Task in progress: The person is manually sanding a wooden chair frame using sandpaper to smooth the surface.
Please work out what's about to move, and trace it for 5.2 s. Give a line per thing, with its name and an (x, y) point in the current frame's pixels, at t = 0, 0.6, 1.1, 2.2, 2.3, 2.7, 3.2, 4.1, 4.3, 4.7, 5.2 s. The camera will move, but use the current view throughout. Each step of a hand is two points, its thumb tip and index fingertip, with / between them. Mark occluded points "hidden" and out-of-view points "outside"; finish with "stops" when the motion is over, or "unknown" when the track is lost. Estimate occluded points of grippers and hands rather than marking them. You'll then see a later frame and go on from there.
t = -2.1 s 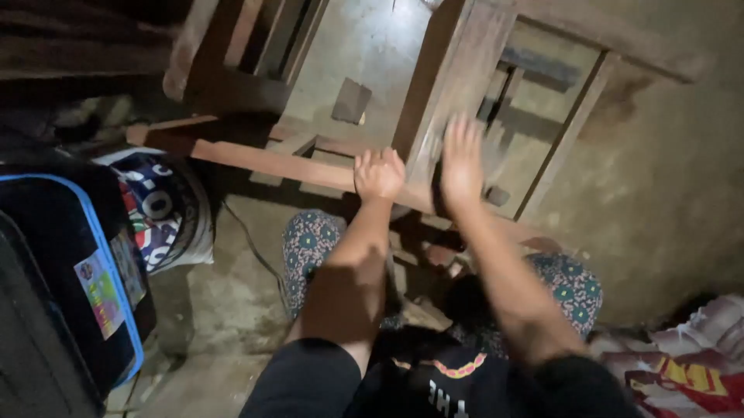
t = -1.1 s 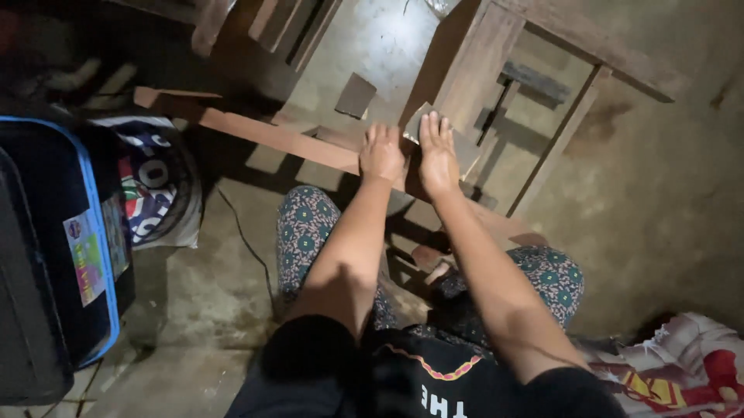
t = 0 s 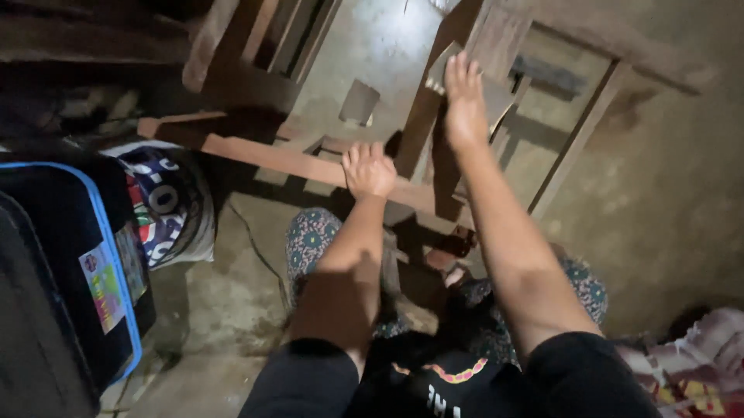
folded gray sandpaper sheet: (470, 88) (484, 68) (480, 82) (439, 168) (451, 127) (445, 194) (445, 191) (459, 123) (450, 201) (489, 129) (484, 130)
left hand: (382, 157)/(379, 157) (383, 160)/(379, 150) (381, 158)/(379, 152) (387, 156)/(385, 154) (389, 157)/(388, 146) (390, 160)/(386, 154) (388, 157)/(386, 139) (387, 156)/(385, 132) (389, 158)/(385, 135) (389, 155)/(388, 139) (389, 156)/(386, 155)
right hand: (465, 100)/(452, 60) (486, 97)/(468, 37) (473, 90)/(469, 52) (425, 172)/(419, 144) (434, 131)/(430, 98) (427, 201)/(421, 173) (432, 200)/(420, 172) (440, 135)/(434, 103) (433, 214)/(426, 183) (473, 133)/(464, 100) (462, 140)/(454, 109)

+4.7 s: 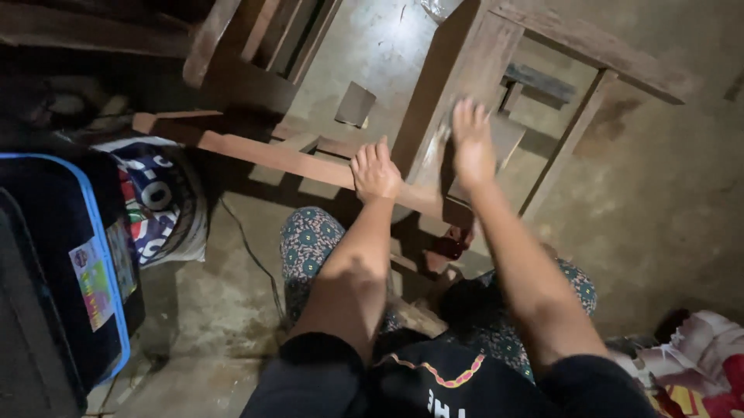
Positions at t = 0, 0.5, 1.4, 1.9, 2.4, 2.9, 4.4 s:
folded gray sandpaper sheet: (484, 134) (479, 134) (459, 193) (459, 200) (458, 199) (459, 189) (519, 75)
left hand: (385, 158)/(384, 142) (386, 159)/(382, 158) (388, 163)/(387, 159) (391, 161)/(388, 156) (390, 162)/(388, 158) (391, 163)/(388, 159) (389, 161)/(387, 149)
right hand: (467, 137)/(459, 105) (457, 144)/(449, 113) (437, 202)/(434, 174) (440, 213)/(430, 181) (439, 211)/(426, 176) (437, 197)/(429, 167) (500, 76)/(501, 32)

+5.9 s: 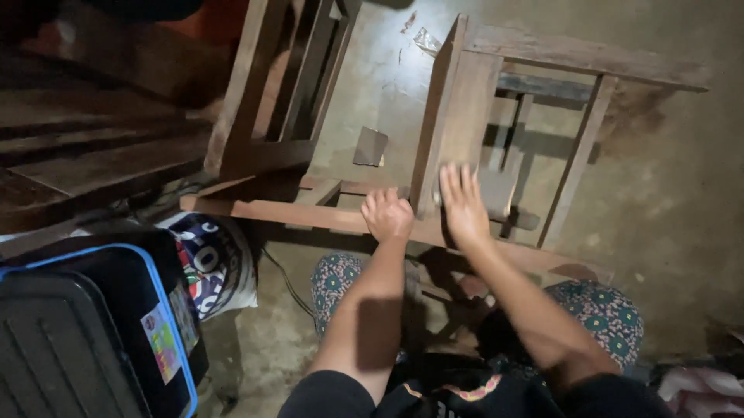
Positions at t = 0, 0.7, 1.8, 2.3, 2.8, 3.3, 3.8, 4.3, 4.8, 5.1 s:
folded gray sandpaper sheet: (477, 189) (484, 155) (470, 216) (485, 164) (486, 134) (498, 119) (496, 148) (486, 190) (473, 210) (487, 146)
right hand: (454, 200)/(442, 170) (457, 163)/(447, 135) (447, 225)/(435, 200) (456, 172)/(448, 143) (464, 141)/(455, 112) (485, 127)/(473, 93) (475, 154)/(464, 123) (465, 195)/(457, 168) (450, 217)/(437, 193) (455, 161)/(449, 129)

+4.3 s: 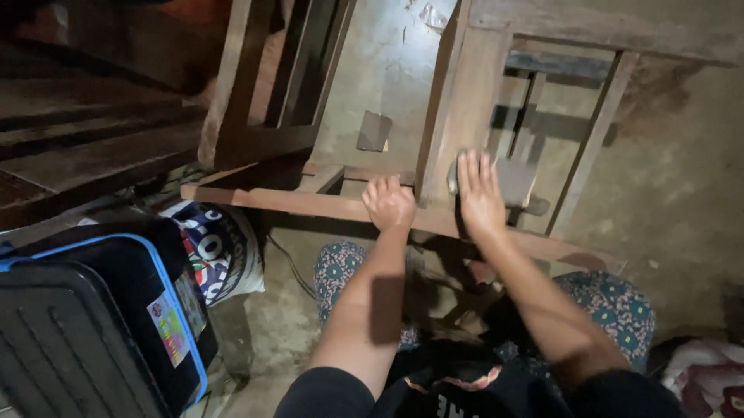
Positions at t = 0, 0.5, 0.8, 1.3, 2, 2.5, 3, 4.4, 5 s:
folded gray sandpaper sheet: (492, 181) (477, 202) (493, 134) (482, 182) (474, 232) (493, 237) (472, 228) (520, 216) (560, 165)
left hand: (398, 190)/(396, 188) (400, 190)/(397, 183) (402, 190)/(399, 186) (403, 192)/(399, 188) (416, 184)/(404, 168) (484, 271)/(459, 230) (470, 248)/(434, 211) (502, 270)/(494, 257) (505, 165)/(504, 164)
right hand: (469, 186)/(461, 157) (453, 209)/(440, 184) (460, 150)/(454, 117) (457, 188)/(446, 160) (493, 258)/(486, 234) (511, 248)/(538, 216) (573, 270)/(583, 247) (472, 247)/(498, 219) (472, 243)/(494, 225)

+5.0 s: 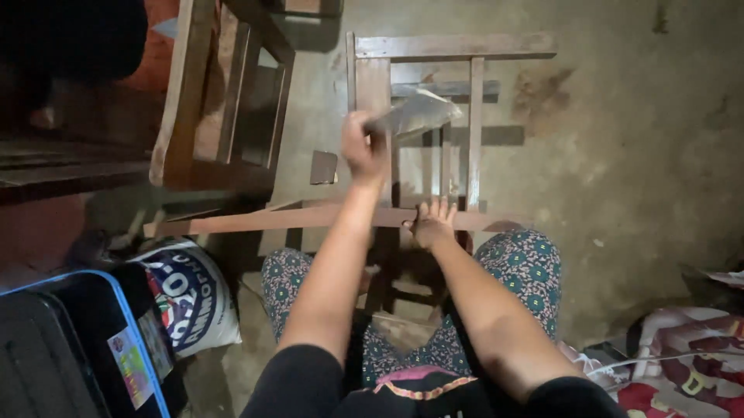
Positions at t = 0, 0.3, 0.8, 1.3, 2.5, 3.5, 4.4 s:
folded gray sandpaper sheet: (415, 114) (410, 59) (409, 105) (381, 210) (382, 211) (356, 201) (350, 180)
left hand: (375, 120)/(378, 122) (420, 95)/(398, 87) (384, 118)/(374, 107) (367, 194)/(353, 185) (382, 239)/(371, 235) (352, 199)/(343, 200) (364, 173)/(355, 158)
right hand: (406, 224)/(424, 207) (409, 223)/(422, 206) (408, 225)/(424, 211) (413, 227)/(423, 193) (411, 197)/(408, 194) (392, 178)/(402, 167) (386, 174)/(399, 188)

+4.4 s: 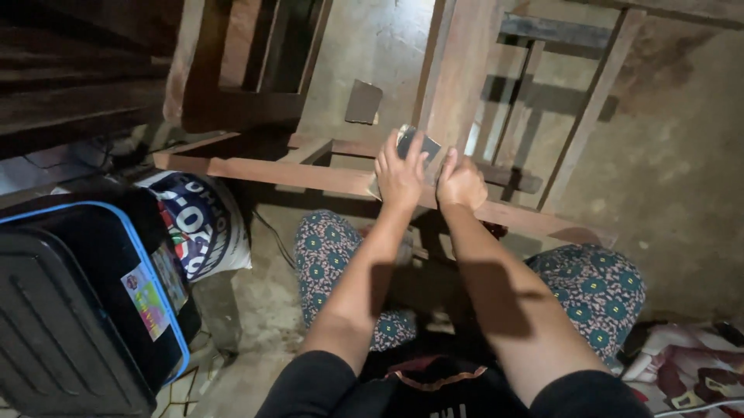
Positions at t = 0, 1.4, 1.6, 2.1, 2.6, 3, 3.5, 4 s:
folded gray sandpaper sheet: (408, 157) (429, 84) (414, 156) (419, 122) (426, 84) (434, 45) (431, 67) (425, 100)
left hand: (428, 153)/(421, 131) (455, 85)/(449, 57) (438, 155)/(432, 132) (446, 125)/(436, 90) (452, 84)/(443, 50) (458, 40)/(450, 11) (453, 68)/(449, 35) (449, 103)/(442, 75)

